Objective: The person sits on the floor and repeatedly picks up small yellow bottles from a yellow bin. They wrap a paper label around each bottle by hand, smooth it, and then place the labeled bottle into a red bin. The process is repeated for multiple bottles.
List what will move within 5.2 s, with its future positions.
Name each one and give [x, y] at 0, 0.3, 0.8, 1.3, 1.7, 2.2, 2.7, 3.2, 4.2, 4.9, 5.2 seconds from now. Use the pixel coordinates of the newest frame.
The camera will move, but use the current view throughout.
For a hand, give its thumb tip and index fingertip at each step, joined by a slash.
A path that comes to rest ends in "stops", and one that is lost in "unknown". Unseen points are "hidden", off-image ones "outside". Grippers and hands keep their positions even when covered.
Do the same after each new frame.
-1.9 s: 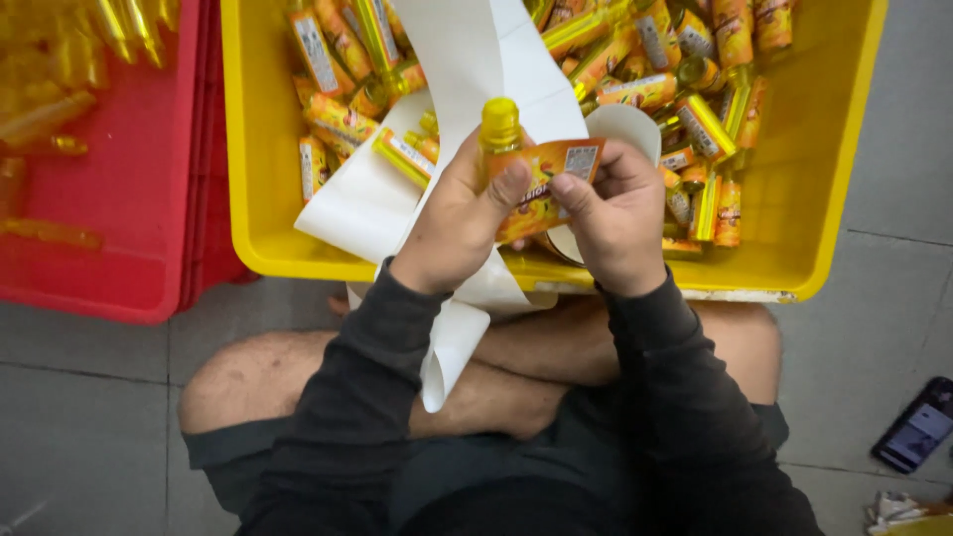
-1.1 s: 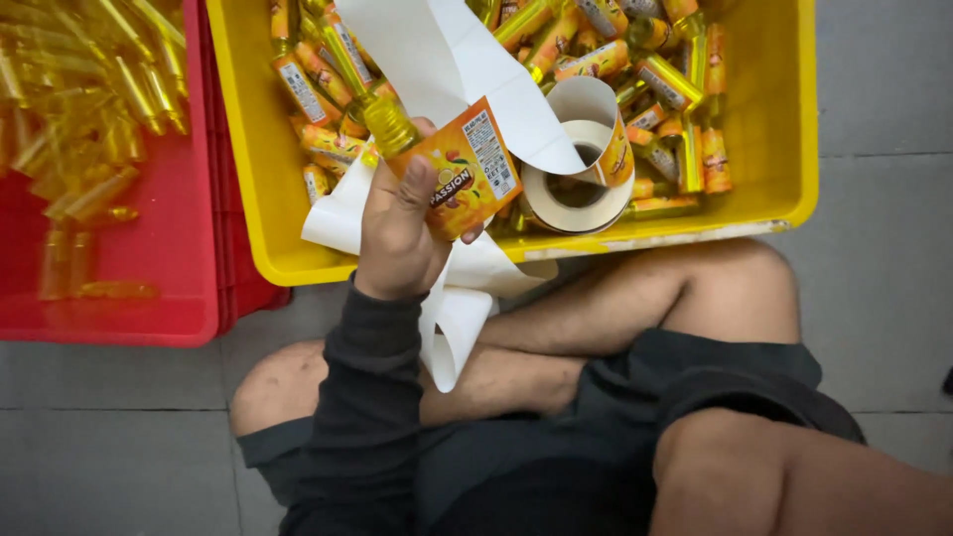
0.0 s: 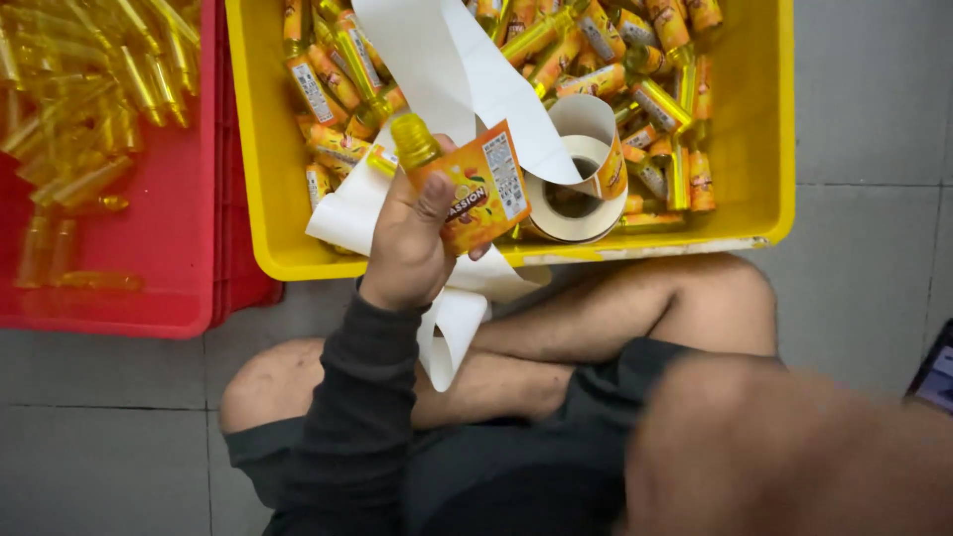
small yellow bottle: [436, 182] [455, 186] [464, 191] [469, 179] [464, 176] [472, 174] [476, 177] [472, 174] stops
orange Passion label: [474, 189] [492, 195] [497, 200] [504, 187] [498, 182] [499, 184] [499, 184] [497, 182] [493, 177] stops
left hand: [436, 173]/[455, 150] [457, 185]/[480, 157] [474, 198]/[484, 169] [506, 228]/[494, 172] [488, 207]/[484, 160] [472, 209]/[473, 157] [495, 203]/[491, 152] [498, 206]/[489, 156] [503, 210]/[492, 163] [469, 181]/[480, 161] [481, 193]/[485, 160]
right hand: outside [542, 215]/[590, 112] [524, 192]/[519, 192] [533, 175]/[532, 181] [528, 172]/[524, 178] [524, 176]/[520, 178] [521, 177]/[518, 182] [522, 172]/[517, 176] [512, 173]/[509, 178] stops

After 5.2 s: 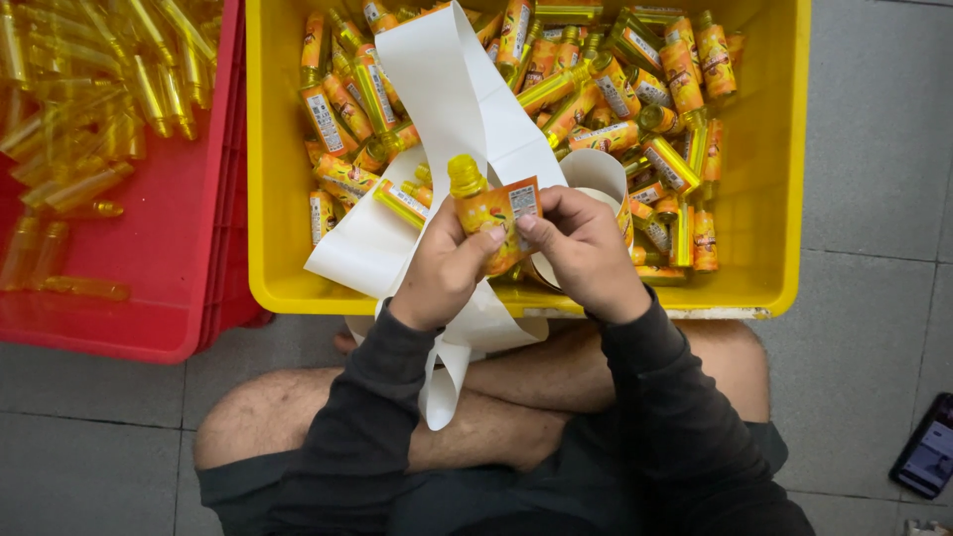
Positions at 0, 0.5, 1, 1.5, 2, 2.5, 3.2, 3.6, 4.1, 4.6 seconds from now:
small yellow bottle: [479, 213] [483, 207] [486, 216] [486, 218] [498, 210] [507, 213] [510, 204] stops
orange Passion label: [500, 223] [504, 217] [502, 220] [507, 213] [525, 202] [522, 210] [520, 198] stops
left hand: [492, 233]/[497, 201] [493, 229]/[496, 192] [492, 227]/[495, 202] [502, 229]/[492, 201] [504, 235]/[489, 197] [508, 232]/[499, 198] [506, 233]/[494, 192] [510, 236]/[491, 189] [505, 222]/[483, 183] [493, 212]/[468, 171]
right hand: [521, 220]/[517, 224] [528, 212]/[521, 217] [522, 213]/[515, 218] [515, 217]/[517, 202] [519, 222]/[552, 172] [517, 223]/[570, 173] [519, 223]/[548, 157] [523, 237]/[556, 156] [523, 222]/[545, 159] [550, 210]/[558, 156]

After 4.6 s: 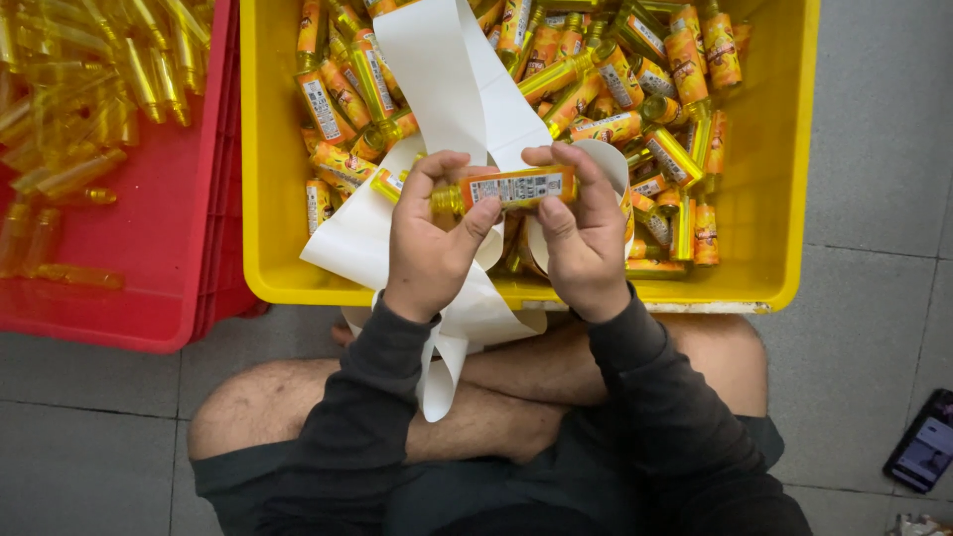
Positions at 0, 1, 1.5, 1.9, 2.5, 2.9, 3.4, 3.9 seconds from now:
small yellow bottle: [506, 191] [514, 200] [516, 201] [522, 205] [521, 211] [517, 209] [593, 58] outside
orange Passion label: [517, 189] [525, 199] [527, 199] [534, 205] [535, 214] [529, 213] [598, 64] outside
white backing paper strip: [450, 113] [450, 113] [450, 113] [450, 113] [450, 113] [450, 113] [450, 113] [437, 148]
left hand: [489, 203]/[463, 160] [490, 203]/[476, 165] [483, 205]/[469, 163] [509, 214]/[489, 174] [506, 210]/[486, 183] [507, 214]/[481, 191] [463, 186]/[418, 137] [448, 216]/[450, 175]
right hand: [547, 201]/[555, 144] [557, 201]/[558, 157] [558, 204]/[558, 162] [534, 210]/[561, 168] [542, 208]/[564, 188] [552, 205]/[558, 182] [589, 153]/[678, 95] [507, 196]/[527, 159]

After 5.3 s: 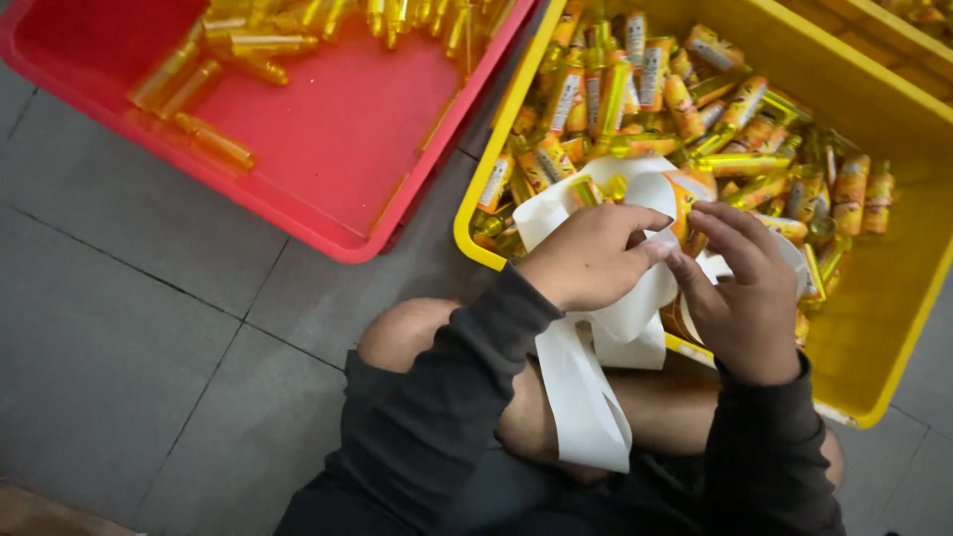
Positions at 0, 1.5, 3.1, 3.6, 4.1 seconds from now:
small yellow bottle: hidden hidden hidden [511, 118] [816, 292]
orange Passion label: [689, 205] [805, 111] [285, 4] hidden hidden
white backing paper strip: [618, 283] [597, 225] [630, 225] stops
left hand: [655, 251]/[664, 228] [572, 183]/[556, 127] [276, 90]/[254, 78] [526, 127]/[508, 83] [818, 284]/[822, 217]
right hand: [667, 254]/[692, 219] [869, 168]/[836, 194] [304, 53]/[292, 28] unknown

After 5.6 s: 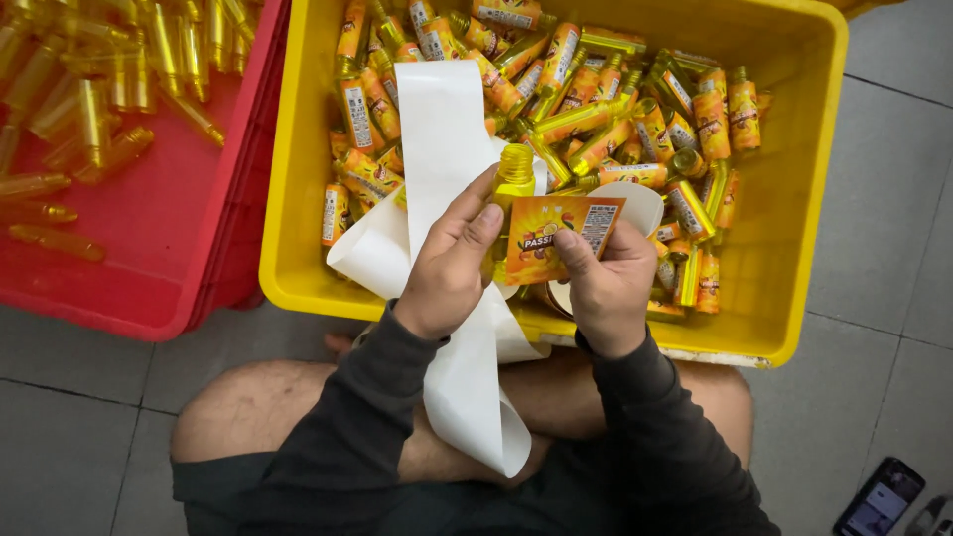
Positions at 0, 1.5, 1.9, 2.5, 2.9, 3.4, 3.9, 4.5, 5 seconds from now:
small yellow bottle: [509, 208] [509, 217] [510, 219] [513, 223] [510, 222] [496, 228] [499, 221] [491, 211] [487, 216]
orange Passion label: [560, 238] [552, 241] [553, 242] [551, 243] [543, 237] [529, 243] [531, 238] [520, 216] [518, 224]
left hand: [482, 214]/[501, 164] [486, 216]/[508, 167] [485, 218]/[511, 168] [487, 221]/[515, 172] [523, 283]/[530, 188] [474, 210]/[525, 221] [504, 222]/[532, 206] [503, 231]/[511, 194] [504, 245]/[503, 203]
right hand: [561, 234]/[564, 237] [556, 237]/[556, 230] [555, 238]/[555, 230] [553, 237]/[552, 233] [589, 223]/[568, 238] [566, 224]/[553, 244] [576, 215]/[559, 237] [538, 243]/[549, 190] [523, 253]/[535, 214]

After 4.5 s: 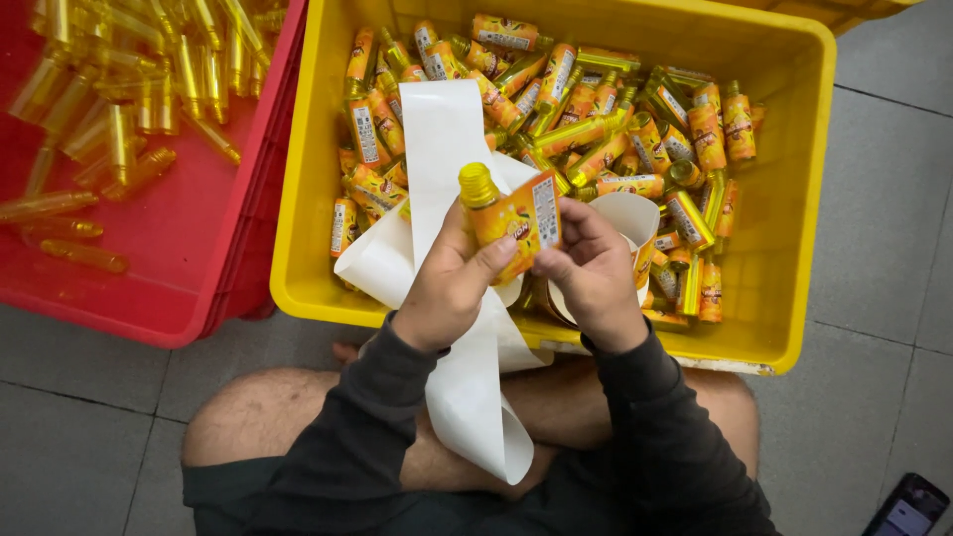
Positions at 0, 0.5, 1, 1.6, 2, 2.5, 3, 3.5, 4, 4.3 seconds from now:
small yellow bottle: [490, 222] [487, 227] [489, 230] [498, 217] [483, 224] [487, 222] [482, 228] [500, 225] [495, 229] [468, 238]
orange Passion label: [518, 226] [516, 234] [514, 248] [521, 236] [510, 242] [512, 241] [505, 247] [519, 239] [513, 245] [494, 257]
left hand: [502, 240]/[508, 205] [503, 254]/[502, 215] [505, 265]/[505, 207] [497, 245]/[503, 190] [490, 220]/[505, 214] [487, 228]/[498, 196] [487, 211]/[501, 219] [519, 276]/[513, 208] [517, 247]/[516, 216] [498, 215]/[497, 231]
right hand: [535, 253]/[546, 202] [521, 262]/[532, 225] [554, 235]/[548, 238] [557, 232]/[554, 238] [543, 238]/[543, 245] [542, 238]/[542, 244] [531, 244]/[530, 248] [548, 232]/[546, 237] [539, 235]/[536, 241] [510, 252]/[510, 255]

